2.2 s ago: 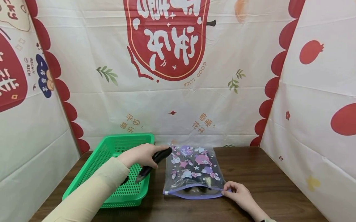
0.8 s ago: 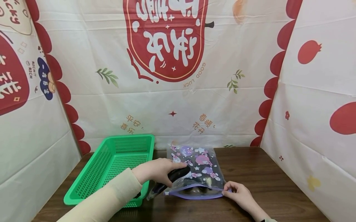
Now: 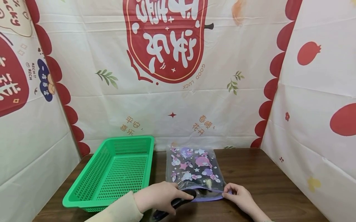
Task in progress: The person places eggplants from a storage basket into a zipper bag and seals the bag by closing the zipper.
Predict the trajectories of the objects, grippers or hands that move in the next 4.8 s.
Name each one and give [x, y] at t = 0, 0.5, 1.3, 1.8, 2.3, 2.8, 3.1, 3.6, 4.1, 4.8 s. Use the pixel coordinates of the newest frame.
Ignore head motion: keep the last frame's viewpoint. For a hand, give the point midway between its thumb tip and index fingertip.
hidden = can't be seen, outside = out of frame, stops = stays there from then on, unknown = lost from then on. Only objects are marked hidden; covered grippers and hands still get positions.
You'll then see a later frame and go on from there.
dark purple eggplant: [175, 204] [177, 201] [176, 200] [177, 197] [179, 195] [182, 192] [182, 192] [183, 189] [181, 192] [181, 195]
left hand: [190, 207] [192, 209] [190, 209] [190, 207] [189, 204] [190, 205] [190, 207] [191, 203] [190, 201] [187, 216]

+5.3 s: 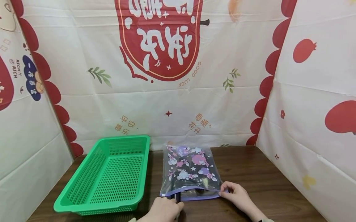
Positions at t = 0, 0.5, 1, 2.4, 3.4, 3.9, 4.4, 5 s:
left hand: [184, 214] [184, 195] [182, 186] [172, 195] [172, 197] [169, 193] stops
right hand: [226, 192] [226, 193] [226, 193] [227, 192] [228, 192] [222, 191] [182, 200] [175, 194]

